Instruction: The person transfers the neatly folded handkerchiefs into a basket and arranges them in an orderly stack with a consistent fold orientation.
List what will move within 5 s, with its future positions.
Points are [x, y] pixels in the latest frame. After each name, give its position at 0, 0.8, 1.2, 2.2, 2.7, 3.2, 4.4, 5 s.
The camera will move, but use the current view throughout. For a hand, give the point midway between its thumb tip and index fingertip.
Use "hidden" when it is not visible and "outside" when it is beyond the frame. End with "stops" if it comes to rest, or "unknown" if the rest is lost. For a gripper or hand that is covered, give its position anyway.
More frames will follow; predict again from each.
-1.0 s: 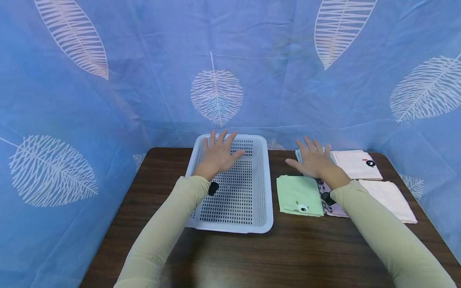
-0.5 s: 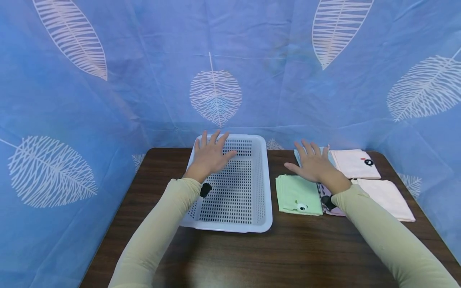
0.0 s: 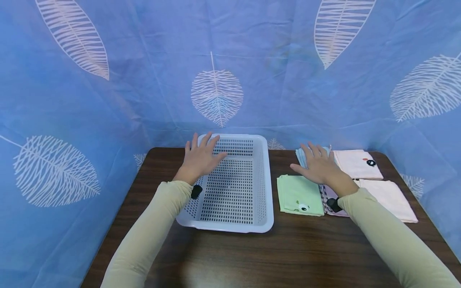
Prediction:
left hand: [227, 144] [218, 153] [214, 156] unknown

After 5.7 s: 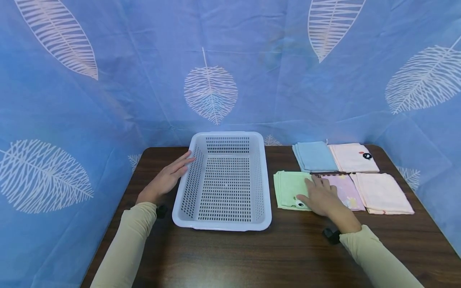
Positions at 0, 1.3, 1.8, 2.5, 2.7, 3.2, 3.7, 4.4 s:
light green folded handkerchief with cartoon face: [295, 190] [295, 190] [295, 190] [291, 188] [292, 188] [292, 186] [292, 183] [294, 175]
right hand: [307, 187] [310, 185] [311, 184] [311, 188] [311, 182] [308, 179] [306, 175] [310, 169]

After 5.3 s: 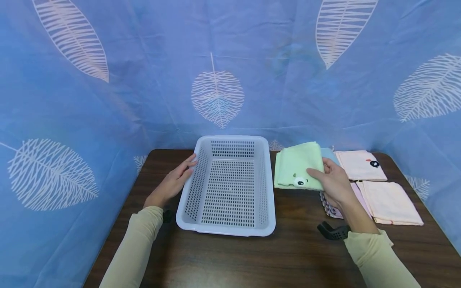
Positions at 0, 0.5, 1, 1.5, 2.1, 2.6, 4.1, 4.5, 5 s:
light green folded handkerchief with cartoon face: [298, 167] [291, 157] [280, 154] [272, 157] [263, 156] [257, 156] [234, 153] [231, 152] [226, 155]
right hand: [316, 161] [309, 152] [298, 149] [289, 151] [280, 151] [274, 150] [251, 148] [246, 148] [241, 151]

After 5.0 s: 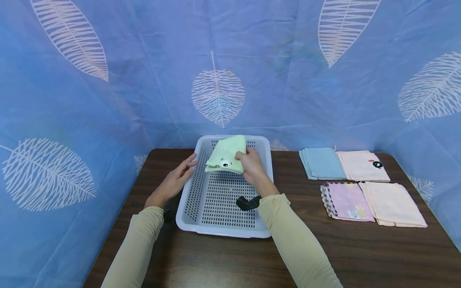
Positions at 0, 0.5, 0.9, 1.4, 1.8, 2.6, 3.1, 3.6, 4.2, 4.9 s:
light green folded handkerchief with cartoon face: [227, 155] [227, 158] [225, 162] [227, 166] [228, 166] [228, 171] stops
right hand: [242, 151] [241, 156] [240, 160] [240, 160] [243, 162] [248, 161] [239, 159] [232, 155] [233, 150] [240, 144]

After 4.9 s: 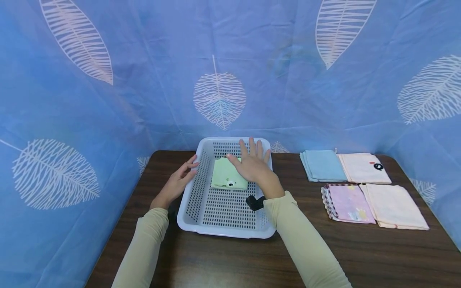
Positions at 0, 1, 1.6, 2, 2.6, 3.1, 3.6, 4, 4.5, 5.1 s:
right hand: [240, 146] [253, 142] [268, 137] [279, 137] [293, 136] [311, 137] [320, 142] [320, 149] [323, 155] [328, 163]

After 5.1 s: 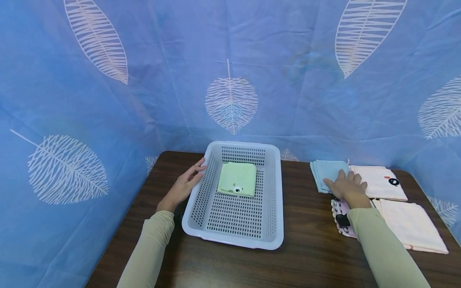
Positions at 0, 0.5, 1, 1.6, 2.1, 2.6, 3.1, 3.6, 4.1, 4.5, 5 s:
light blue folded handkerchief: [331, 176] [331, 176] [328, 177] [328, 177] [329, 178] [327, 177] [328, 176] [328, 175] [327, 171] [328, 168] [326, 163]
right hand: [339, 174] [337, 176] [341, 177] [345, 179] [344, 182] [346, 179] [347, 175] [348, 171] [346, 166] [345, 162] [343, 157]

